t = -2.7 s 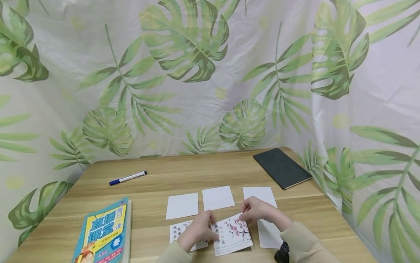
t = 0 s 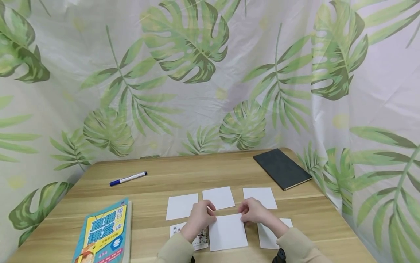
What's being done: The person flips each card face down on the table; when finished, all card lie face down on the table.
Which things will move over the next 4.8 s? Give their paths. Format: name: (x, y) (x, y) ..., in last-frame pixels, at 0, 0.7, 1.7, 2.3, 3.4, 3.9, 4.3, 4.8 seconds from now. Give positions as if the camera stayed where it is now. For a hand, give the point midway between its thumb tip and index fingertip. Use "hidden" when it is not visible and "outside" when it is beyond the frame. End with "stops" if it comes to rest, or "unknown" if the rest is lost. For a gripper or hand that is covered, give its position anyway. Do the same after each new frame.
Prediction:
left hand: (207, 214) (209, 216) (167, 211) (166, 221) (168, 231) (166, 233) (164, 227) (164, 215)
right hand: (232, 216) (234, 216) (216, 211) (198, 216) (193, 222) (191, 224) (188, 225) (181, 222)

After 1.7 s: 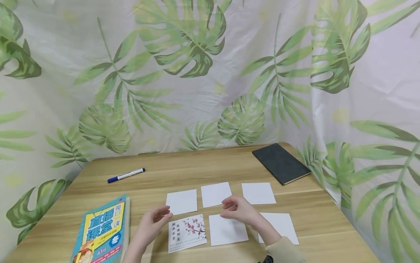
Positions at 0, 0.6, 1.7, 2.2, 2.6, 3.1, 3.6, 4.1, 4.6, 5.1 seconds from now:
white card with plum blossom print: (187, 233) (187, 233) (187, 235) (185, 236) (184, 236) (181, 230) (179, 231) (178, 234) (185, 229) hidden
left hand: (165, 208) (164, 218) (166, 228) (164, 229) (162, 224) (162, 212) unknown
right hand: (214, 207) (196, 212) (191, 218) (189, 221) (187, 221) (179, 219) (174, 222) (171, 216) (184, 211) unknown

